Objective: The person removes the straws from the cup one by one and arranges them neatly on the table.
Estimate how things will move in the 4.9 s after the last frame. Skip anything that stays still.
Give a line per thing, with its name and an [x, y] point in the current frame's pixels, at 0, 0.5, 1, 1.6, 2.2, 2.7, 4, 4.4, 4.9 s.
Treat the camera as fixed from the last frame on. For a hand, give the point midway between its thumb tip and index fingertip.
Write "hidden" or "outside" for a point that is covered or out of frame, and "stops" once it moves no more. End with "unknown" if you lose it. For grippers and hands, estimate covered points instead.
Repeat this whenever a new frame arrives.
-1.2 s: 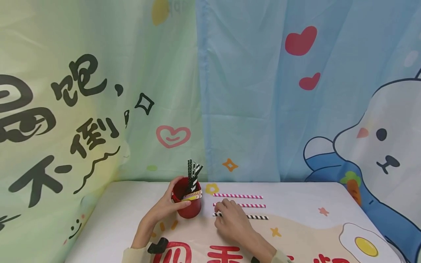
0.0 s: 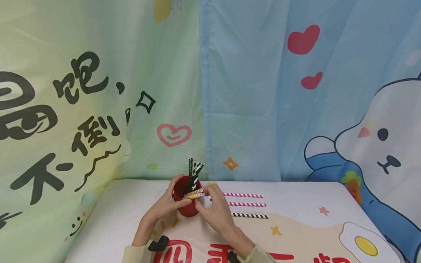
purple dotted straw: [192, 194] [192, 194] [193, 194] [195, 193] [201, 190] [205, 187] [222, 186] [228, 200] [235, 216]
right hand: [203, 196] [201, 195] [200, 195] [203, 194] [207, 189] [213, 185] [226, 186] [223, 198] [224, 210]

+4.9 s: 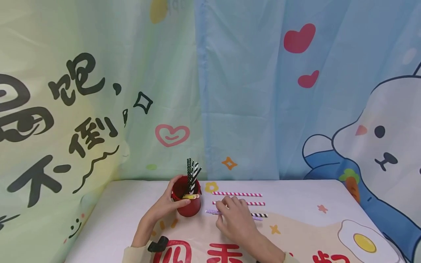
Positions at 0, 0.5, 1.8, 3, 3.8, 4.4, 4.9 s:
purple dotted straw: [234, 216] [240, 221] [242, 224] stops
right hand: [223, 210] [228, 214] [230, 218] [220, 210] [206, 197] [200, 195] [198, 196]

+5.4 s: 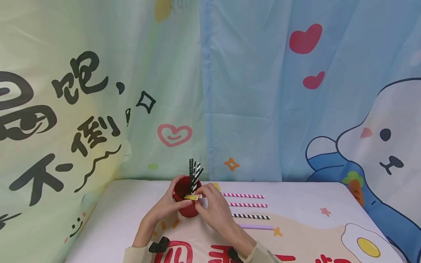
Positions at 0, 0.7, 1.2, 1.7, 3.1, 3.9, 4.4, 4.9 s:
orange and white striped straw: [195, 196] [200, 194] [206, 194] [212, 193] [237, 208] [249, 236] stops
right hand: [201, 196] [208, 193] [216, 193] [223, 192] [235, 207] [231, 229] [232, 231] [233, 231]

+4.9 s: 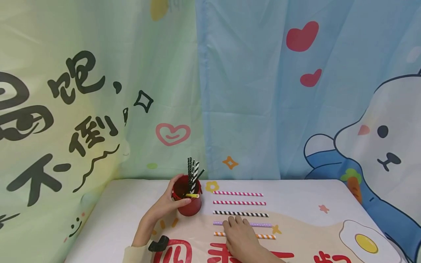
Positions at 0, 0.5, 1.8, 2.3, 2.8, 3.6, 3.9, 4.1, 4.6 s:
right hand: [232, 229] [232, 229] [223, 221] [213, 205] [202, 197] [198, 195] [199, 194] [200, 194] [204, 192]

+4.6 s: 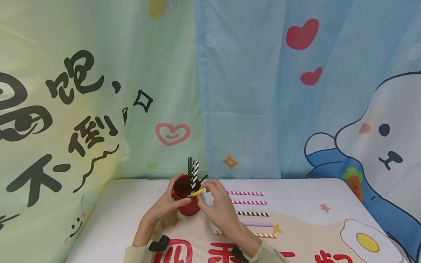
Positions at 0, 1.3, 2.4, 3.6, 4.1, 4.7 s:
yellow straw: [197, 193] [215, 188] [235, 204] [248, 249] stops
right hand: [204, 192] [225, 187] [234, 199] [235, 243] stops

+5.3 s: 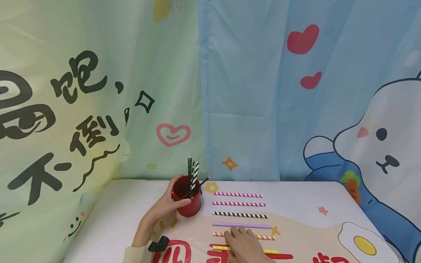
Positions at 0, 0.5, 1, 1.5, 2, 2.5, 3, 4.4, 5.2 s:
plain black straw: [201, 183] [201, 183] [201, 183] [201, 183] [201, 184] [201, 184] [201, 184] [217, 180] [237, 181]
right hand: [234, 244] [227, 245] [216, 216] [210, 190] [207, 185] [205, 184] [205, 184] [229, 176] [247, 175]

